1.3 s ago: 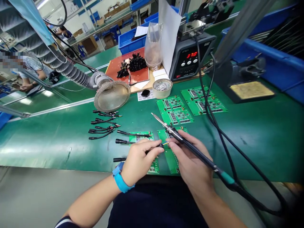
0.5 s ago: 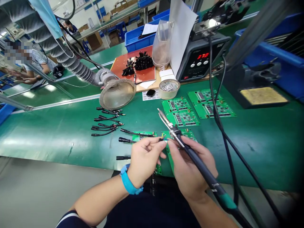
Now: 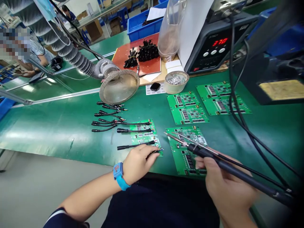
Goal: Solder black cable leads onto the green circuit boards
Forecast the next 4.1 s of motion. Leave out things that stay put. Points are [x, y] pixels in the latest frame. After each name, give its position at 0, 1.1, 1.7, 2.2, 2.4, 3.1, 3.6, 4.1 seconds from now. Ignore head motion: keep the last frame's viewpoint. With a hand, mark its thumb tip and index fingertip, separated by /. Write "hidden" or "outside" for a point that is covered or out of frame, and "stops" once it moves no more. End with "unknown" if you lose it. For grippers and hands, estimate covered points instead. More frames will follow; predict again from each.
soldering iron: [226, 166] [218, 168] [216, 165] [217, 164] [218, 164] [220, 165] [221, 166] [220, 163]
left hand: [157, 156]/[159, 151] [156, 153]/[157, 149] [153, 153]/[155, 148] [154, 151]/[155, 149] [155, 151]/[154, 149] [155, 151]/[153, 154] [155, 150]/[153, 153] [156, 150]/[153, 151]
right hand: [203, 158]/[206, 150] [197, 159]/[200, 163] [195, 155]/[198, 159] [193, 155]/[197, 157] [199, 154]/[202, 157] [199, 155]/[202, 159] [199, 155]/[204, 156] [196, 153]/[198, 153]

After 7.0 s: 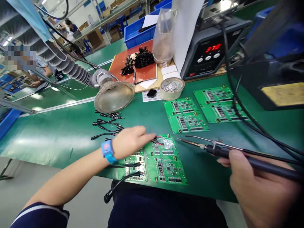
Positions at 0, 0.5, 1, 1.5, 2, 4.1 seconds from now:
soldering iron: [245, 160] [241, 159] [235, 158] [240, 160] [233, 158] hidden
black cable lead: [138, 134] [150, 134] [151, 133] [151, 133] [151, 135] [151, 139]
black cable lead: hidden [150, 137] [151, 136] [152, 138] [152, 138] [154, 165]
left hand: [145, 139]/[151, 134] [162, 143]/[167, 139] [165, 142]/[167, 139] [165, 141]/[167, 139] [166, 143]/[167, 140] [179, 171]/[176, 160]
right hand: [224, 151]/[226, 152] [217, 150]/[219, 154] [213, 150]/[214, 154] [218, 151]/[220, 153] [210, 151]/[212, 150] unknown

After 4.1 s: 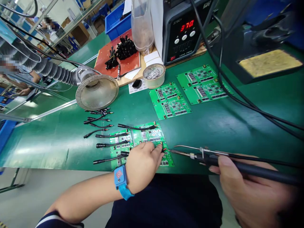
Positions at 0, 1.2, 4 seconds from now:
soldering iron: hidden [228, 163] [228, 127]
black cable lead: [140, 152] [140, 152] [129, 158]
left hand: [163, 154]/[161, 145] [163, 153]/[161, 144] [125, 119]/[131, 114]

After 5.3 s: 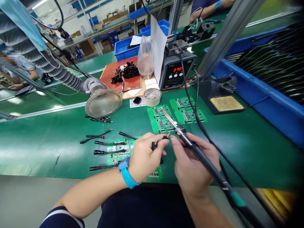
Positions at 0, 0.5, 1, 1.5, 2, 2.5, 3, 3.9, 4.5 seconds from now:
soldering iron: [202, 157] [205, 157] [198, 159] [196, 159] [195, 157] [195, 158] [198, 157] [201, 156] [206, 158]
black cable lead: [155, 144] [138, 150] [137, 149] [136, 150] [136, 149] [136, 149] [137, 149] [134, 146] [135, 145]
black cable lead: hidden [149, 161] [149, 161] [149, 161] [149, 161] [149, 161] [149, 161] [149, 161] [157, 154]
left hand: [168, 140]/[172, 138] [146, 152]/[151, 144] [152, 151]/[152, 145] [151, 150]/[153, 145] [150, 151]/[153, 145] [151, 149]/[153, 144] [153, 148]/[152, 147] [152, 148]/[154, 143] [168, 158]/[165, 149]
right hand: [173, 139]/[187, 133] [187, 150]/[186, 147] [184, 152]/[185, 155] [183, 153]/[186, 157] [182, 152]/[184, 155] [181, 152]/[184, 154] [185, 151]/[188, 153] [195, 152]/[197, 151] [186, 150]/[193, 139]

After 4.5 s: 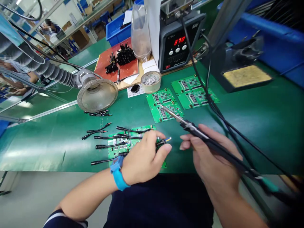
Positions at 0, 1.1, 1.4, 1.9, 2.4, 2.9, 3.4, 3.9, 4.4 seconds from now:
soldering iron: [214, 146] [206, 172] [224, 166] [224, 180] [221, 179] [226, 180] [221, 179] [222, 182] [221, 179]
black cable lead: [157, 145] [158, 152] [148, 161] [153, 166] [156, 163] hidden hidden hidden hidden
left hand: [168, 149]/[165, 139] [171, 150]/[170, 150] [159, 162]/[159, 157] [158, 166]/[158, 161] [158, 164]/[158, 162] [158, 165]/[157, 164] [158, 164]/[156, 164] [157, 163]/[153, 168] [157, 163]/[153, 168]
right hand: [189, 138]/[197, 124] [172, 151]/[184, 143] [196, 159]/[204, 147] [203, 171]/[205, 170] [201, 170]/[202, 169] [205, 172]/[209, 171] [201, 170]/[203, 169] [202, 173]/[203, 176] [199, 169]/[200, 174]

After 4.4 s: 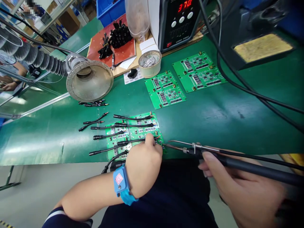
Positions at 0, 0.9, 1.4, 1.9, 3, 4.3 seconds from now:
soldering iron: [228, 162] [225, 159] [228, 159] [240, 157] [284, 2] [216, 7]
left hand: [158, 150]/[154, 155] [157, 149]/[157, 143] [156, 148]/[157, 142] [156, 148]/[157, 142] [154, 163]/[158, 156] [149, 178]/[149, 161]
right hand: [203, 153]/[205, 158] [202, 152]/[203, 151] [207, 149]/[208, 147] [222, 148]/[226, 148] outside/[258, 6] [146, 142]/[151, 114]

